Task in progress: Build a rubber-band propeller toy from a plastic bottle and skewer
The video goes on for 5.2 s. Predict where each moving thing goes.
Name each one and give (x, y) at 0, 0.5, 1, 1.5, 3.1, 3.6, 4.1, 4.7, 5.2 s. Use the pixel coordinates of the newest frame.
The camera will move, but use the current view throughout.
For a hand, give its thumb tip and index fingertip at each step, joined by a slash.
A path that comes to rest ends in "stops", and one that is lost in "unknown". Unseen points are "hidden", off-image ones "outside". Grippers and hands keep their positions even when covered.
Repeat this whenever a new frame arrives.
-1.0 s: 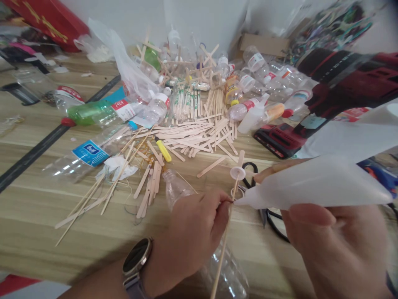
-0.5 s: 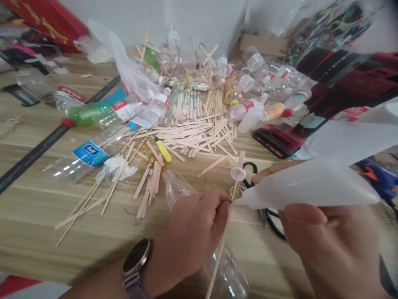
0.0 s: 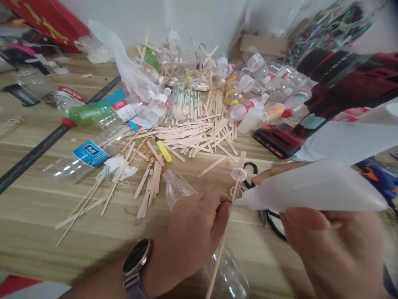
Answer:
right hand: (293, 207)/(265, 182) (301, 210)/(266, 185) (292, 210)/(265, 183) (297, 218)/(269, 187) unknown

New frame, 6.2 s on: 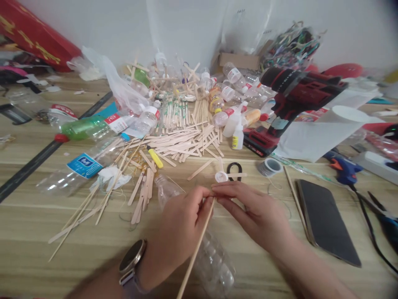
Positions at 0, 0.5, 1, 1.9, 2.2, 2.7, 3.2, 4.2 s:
wooden skewer with stick propeller and white cap: (212, 206) (213, 207) (217, 206) (218, 201) (217, 202) (218, 202) (216, 202) (210, 198)
clear plastic bottle with red label: (199, 237) (199, 237) (200, 241) stops
left hand: (209, 198)/(211, 205) (214, 199)/(214, 207) (217, 197)/(211, 212) (221, 204)/(214, 200) (221, 204)/(212, 208) (222, 205)/(223, 202) (216, 205)/(217, 204) (213, 197)/(215, 200)
right hand: (221, 197)/(210, 195) (222, 198)/(212, 198) (232, 205)/(220, 199) (231, 205)/(218, 197) (233, 207)/(219, 200) (232, 207)/(218, 200) (225, 196)/(215, 196) (219, 196)/(215, 197)

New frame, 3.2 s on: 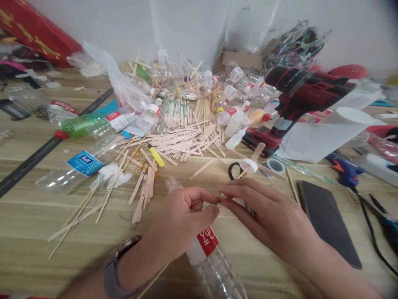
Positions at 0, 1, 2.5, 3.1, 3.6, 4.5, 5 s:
wooden skewer with stick propeller and white cap: (219, 203) (213, 198) (213, 196) (221, 192) (215, 195) (211, 194) (211, 194)
clear plastic bottle with red label: (203, 246) (202, 244) (202, 242) (199, 234) stops
left hand: (219, 206)/(219, 205) (217, 197)/(218, 201) (214, 198)/(216, 205) (210, 195)/(209, 185) (212, 197)/(218, 198) (209, 196)/(213, 194) (209, 197)/(214, 194)
right hand: (229, 197)/(219, 197) (222, 197)/(219, 198) (215, 190)/(215, 192) (222, 184)/(218, 186) (218, 188)/(217, 195) (214, 188)/(211, 198) (211, 188)/(211, 195)

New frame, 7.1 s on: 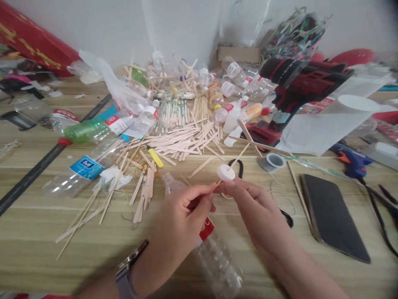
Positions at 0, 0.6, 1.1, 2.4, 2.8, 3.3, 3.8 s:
left hand: (211, 194)/(219, 187) (212, 191)/(219, 187) (214, 193)/(220, 189) (216, 189)/(204, 194) (215, 191)/(212, 198) (217, 192)/(211, 200) (218, 196)/(217, 204)
right hand: (221, 182)/(214, 195) (220, 193)/(217, 190) (221, 191)/(216, 192) (211, 189)/(212, 191) (213, 191)/(212, 191) (221, 181)/(220, 186) (219, 184)/(216, 191)

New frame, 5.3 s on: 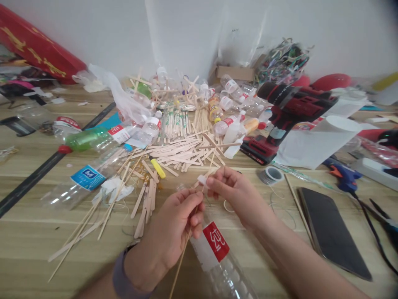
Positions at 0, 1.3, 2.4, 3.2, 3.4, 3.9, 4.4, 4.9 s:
white glue bottle with yellow label: (233, 149) hidden (253, 183) (247, 188) (247, 188) (249, 190) (255, 190) (253, 193)
wooden skewer with stick propeller and white cap: (198, 203) (198, 195) (205, 200) (208, 201) stops
left hand: (209, 193)/(202, 204) (202, 198)/(196, 205) (210, 200)/(204, 209) (211, 201)/(206, 210) (211, 202)/(206, 211) (212, 202)/(209, 209) (210, 205)/(208, 204) (211, 207)/(210, 207)

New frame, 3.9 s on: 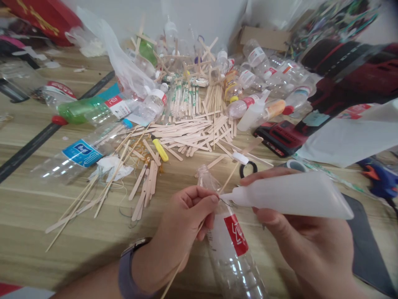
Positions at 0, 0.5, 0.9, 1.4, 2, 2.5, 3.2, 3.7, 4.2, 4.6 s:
white glue bottle with yellow label: (292, 194) (307, 198) (299, 201) (304, 210) (293, 207) (306, 208) (292, 213) (291, 209) stops
right hand: (257, 206)/(250, 190) (268, 205)/(263, 183) (252, 210)/(253, 186) (254, 219)/(258, 188) (245, 216)/(251, 187) (259, 209)/(263, 189) (243, 212)/(250, 190) stops

